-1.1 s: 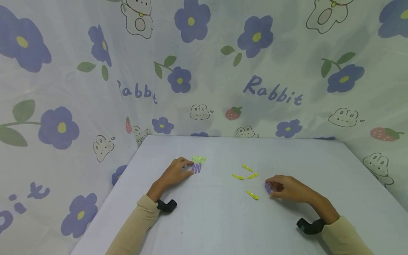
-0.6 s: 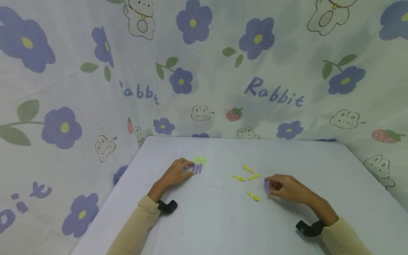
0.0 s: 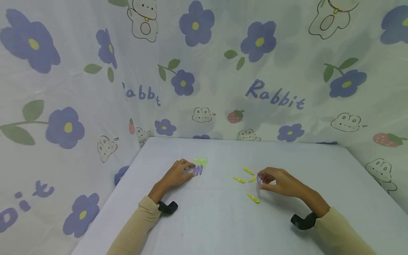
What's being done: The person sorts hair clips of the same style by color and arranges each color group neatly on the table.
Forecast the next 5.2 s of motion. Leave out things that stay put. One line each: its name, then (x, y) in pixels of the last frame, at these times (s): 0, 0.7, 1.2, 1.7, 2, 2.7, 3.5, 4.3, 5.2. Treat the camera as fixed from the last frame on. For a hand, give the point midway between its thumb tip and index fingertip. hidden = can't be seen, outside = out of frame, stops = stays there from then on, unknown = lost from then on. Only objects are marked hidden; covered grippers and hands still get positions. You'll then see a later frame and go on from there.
purple hair clip: (259, 181) (232, 168) (218, 167) (210, 167) (208, 169) stops
right hand: (256, 185) (228, 170) (213, 169) (205, 169) (203, 170) (200, 171) (200, 172) (206, 168) (254, 175)

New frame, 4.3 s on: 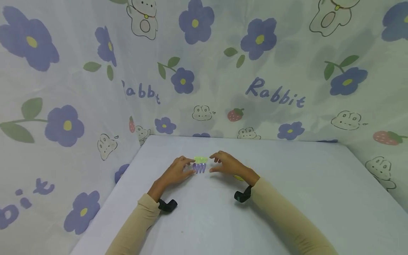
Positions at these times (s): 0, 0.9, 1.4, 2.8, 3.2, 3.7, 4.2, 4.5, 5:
yellow hair clip: (238, 177) (238, 177) (241, 178) (241, 178) (241, 177) (241, 179) (243, 182) (244, 183) (243, 180)
left hand: (190, 168) (226, 173) (238, 179) (239, 180) stops
right hand: (206, 166) (254, 174) (256, 188) (251, 199) stops

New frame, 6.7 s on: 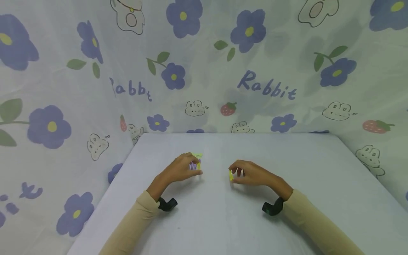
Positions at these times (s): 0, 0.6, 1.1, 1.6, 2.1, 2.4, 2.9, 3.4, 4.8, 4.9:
yellow hair clip: (199, 166) (187, 166) (186, 170) stops
yellow hair clip: (231, 176) (216, 172) (202, 171) (195, 171) (191, 172) stops
left hand: (197, 170) (185, 169) (183, 172) stops
right hand: (228, 178) (211, 175) (197, 175) (190, 175) (186, 175) stops

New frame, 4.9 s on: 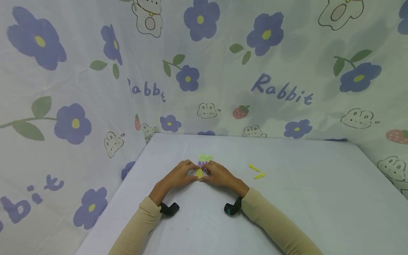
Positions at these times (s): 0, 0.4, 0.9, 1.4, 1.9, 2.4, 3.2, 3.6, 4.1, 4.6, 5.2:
right hand: (197, 176) (196, 176) (206, 173) (233, 174) (260, 176) (258, 179) stops

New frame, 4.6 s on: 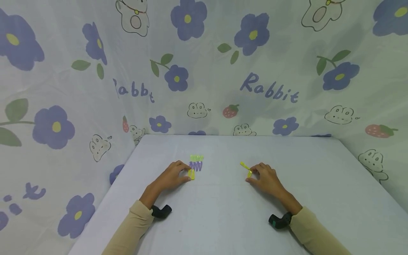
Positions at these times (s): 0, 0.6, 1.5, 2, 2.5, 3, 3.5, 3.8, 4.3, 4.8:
yellow hair clip: (250, 174) (249, 174) (242, 172) (230, 172) (219, 172) (209, 172) (203, 170) (199, 170) (197, 172) (196, 173)
right hand: (246, 177) (246, 177) (238, 176) (226, 175) (214, 176) (204, 176) (196, 174) (193, 173) stops

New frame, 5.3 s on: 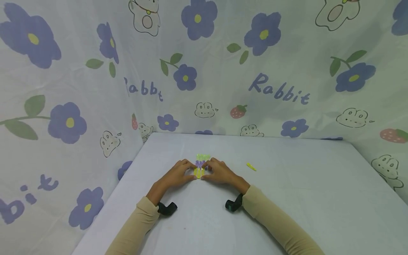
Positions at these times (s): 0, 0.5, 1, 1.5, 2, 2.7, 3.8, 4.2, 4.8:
right hand: (198, 175) (197, 175) (197, 175) (198, 175) (199, 173) (231, 164) (249, 168) stops

